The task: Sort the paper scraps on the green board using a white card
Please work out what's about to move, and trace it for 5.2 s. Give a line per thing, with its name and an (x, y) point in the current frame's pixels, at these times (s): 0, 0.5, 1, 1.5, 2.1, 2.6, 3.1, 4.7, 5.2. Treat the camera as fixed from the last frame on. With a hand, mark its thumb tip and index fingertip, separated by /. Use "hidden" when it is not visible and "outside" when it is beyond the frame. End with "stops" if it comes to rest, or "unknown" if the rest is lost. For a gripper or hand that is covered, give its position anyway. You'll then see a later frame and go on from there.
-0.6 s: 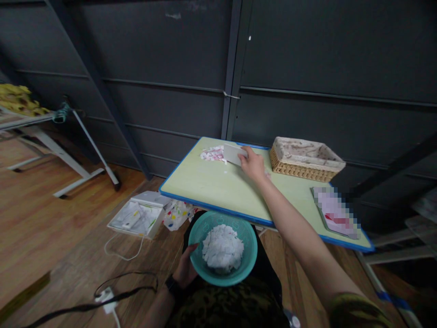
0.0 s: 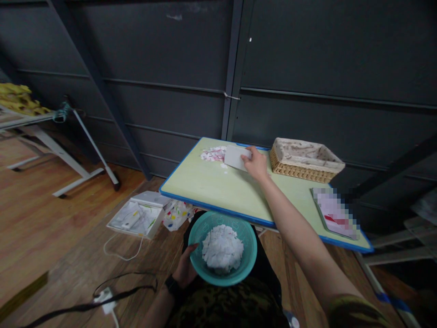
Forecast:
white card: (236, 158) (233, 159) (230, 157) (222, 166) (216, 181) (211, 191) (220, 160) (243, 155) (240, 155)
teal plastic basket of white scraps: (223, 249) (222, 249) (222, 249) (215, 244) (207, 239) (207, 238) (207, 237) (211, 240) (211, 239)
small bunch of white paper scraps: (225, 169) (223, 167) (220, 169) (217, 176) (209, 193) (206, 206) hidden hidden hidden
left hand: (198, 246)/(208, 236) (199, 245)/(207, 236) (199, 246)/(208, 236) (190, 241)/(197, 231) (179, 235)/(185, 228) (181, 234)/(185, 228) (180, 236)/(184, 229) (192, 246)/(196, 234) (192, 246)/(195, 234)
right hand: (244, 156)/(245, 150) (241, 159)/(242, 153) (238, 158)/(238, 155) (230, 166)/(232, 170) (225, 182)/(225, 178) (218, 195)/(218, 189) (227, 160)/(228, 160) (255, 148)/(256, 149) (246, 155)/(248, 150)

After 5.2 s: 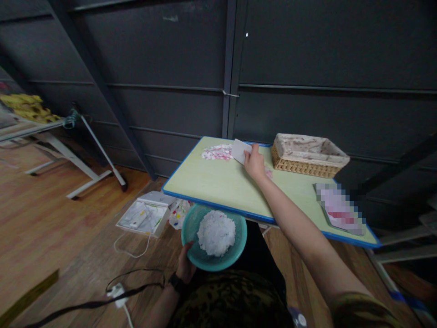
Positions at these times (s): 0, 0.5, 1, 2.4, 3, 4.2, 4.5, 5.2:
small bunch of white paper scraps: hidden hidden hidden (233, 166) (231, 168) (229, 171) (230, 172) (230, 176)

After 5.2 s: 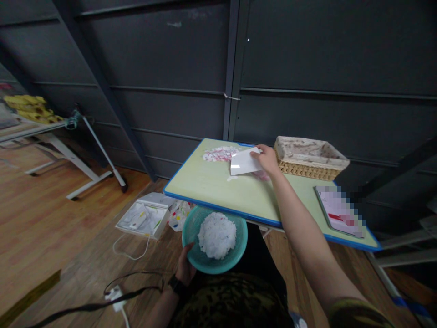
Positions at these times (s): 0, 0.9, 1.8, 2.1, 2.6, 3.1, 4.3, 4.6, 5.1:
white card: (244, 162) (244, 163) (234, 168) (235, 169) (237, 168) (234, 166) (222, 180) (221, 188) (224, 180)
small bunch of white paper scraps: (231, 178) (229, 183) (229, 183) (226, 183) (226, 183) (225, 183) (220, 196) (217, 204) (218, 204)
right hand: (253, 154)/(252, 151) (250, 156)/(253, 153) (242, 167)/(249, 162) (242, 168)/(250, 163) (244, 167)/(251, 162) (242, 165)/(250, 161) (231, 178)/(237, 171) (231, 187)/(235, 178) (234, 180)/(240, 172)

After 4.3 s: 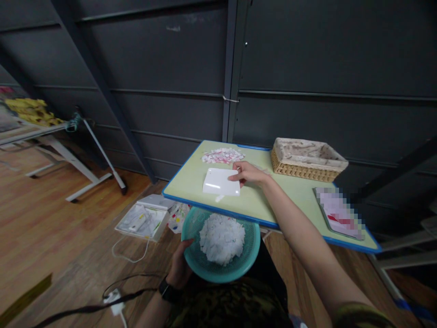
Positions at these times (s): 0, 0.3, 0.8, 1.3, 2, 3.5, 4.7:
white card: (221, 182) (220, 190) (223, 182) (221, 180) (224, 171) (233, 166) (229, 158)
small bunch of white paper scraps: (219, 198) (216, 206) (217, 206) hidden hidden hidden hidden
left hand: (196, 241)/(199, 236) (196, 240)/(200, 234) (196, 241)/(199, 233) (195, 239)/(198, 231) (195, 241)/(201, 235) (198, 242)/(202, 235) (202, 250)/(209, 240)
right hand: (229, 180)/(236, 173) (230, 189)/(234, 180) (233, 182)/(239, 174) (232, 179)/(235, 173) (228, 172)/(232, 176) (229, 176)/(230, 177) (235, 159)/(239, 163)

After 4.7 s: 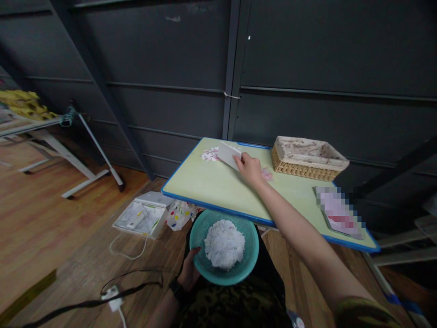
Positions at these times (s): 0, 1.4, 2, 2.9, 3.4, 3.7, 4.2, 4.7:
white card: (229, 156) (229, 155) (237, 153) (240, 155) (242, 159) (239, 159) (230, 156) (233, 158)
teal plastic basket of white scraps: (224, 248) (235, 254) (232, 252) (222, 246) stops
left hand: (201, 248)/(208, 238) (209, 251)/(217, 240) (207, 250)/(214, 239) (201, 248)/(207, 239) stops
right hand: (235, 157)/(239, 162) (237, 156)/(241, 157) (245, 152)/(249, 154) (248, 152)/(251, 154) (246, 152)/(248, 155) (243, 154)/(245, 157) (237, 156)/(240, 159) (240, 156)/(243, 158)

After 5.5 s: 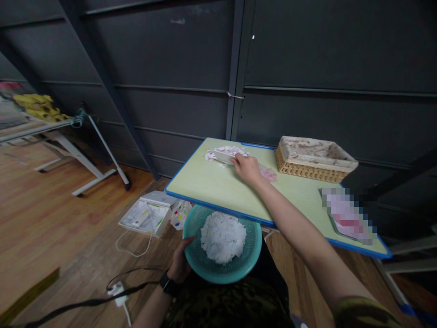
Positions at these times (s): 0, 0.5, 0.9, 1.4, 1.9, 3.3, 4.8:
white card: (225, 159) (224, 158) (232, 160) (235, 157) (225, 158) (226, 159) (230, 161)
right hand: (232, 160)/(235, 161) (233, 160)/(235, 160) (241, 157)/(243, 158) (244, 155)/(247, 160) (234, 159)/(236, 160) (235, 159)/(238, 159) (240, 158)/(243, 161)

